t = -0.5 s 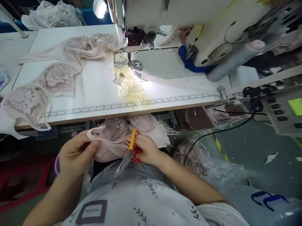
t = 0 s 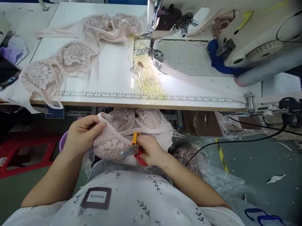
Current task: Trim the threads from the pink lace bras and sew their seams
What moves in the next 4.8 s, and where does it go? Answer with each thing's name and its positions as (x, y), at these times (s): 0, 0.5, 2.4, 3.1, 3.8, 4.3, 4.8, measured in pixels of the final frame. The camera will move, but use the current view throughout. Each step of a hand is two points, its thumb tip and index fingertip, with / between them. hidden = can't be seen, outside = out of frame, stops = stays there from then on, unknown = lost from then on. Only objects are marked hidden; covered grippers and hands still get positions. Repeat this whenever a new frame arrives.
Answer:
scissors with red and yellow handles: (135, 149) (137, 158) (178, 148) (160, 137) stops
pink lace bra: (113, 146) (115, 139) (132, 142) (131, 137) (129, 137) (130, 138) (132, 139)
right hand: (136, 150)/(138, 154) (141, 143)/(136, 144) (170, 148)/(176, 150) (152, 144)/(167, 139) (149, 146)/(164, 140) (148, 147)/(165, 142) (146, 140)/(161, 141)

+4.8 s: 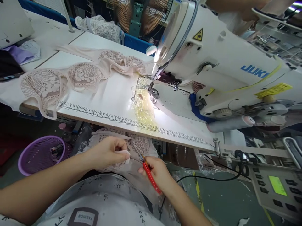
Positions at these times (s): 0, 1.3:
scissors with red and yellow handles: (147, 169) (122, 164)
pink lace bra: (124, 166) (105, 163)
left hand: (130, 156)/(123, 159) (101, 137)/(103, 133)
right hand: (135, 169)/(149, 171) (127, 168)/(128, 169)

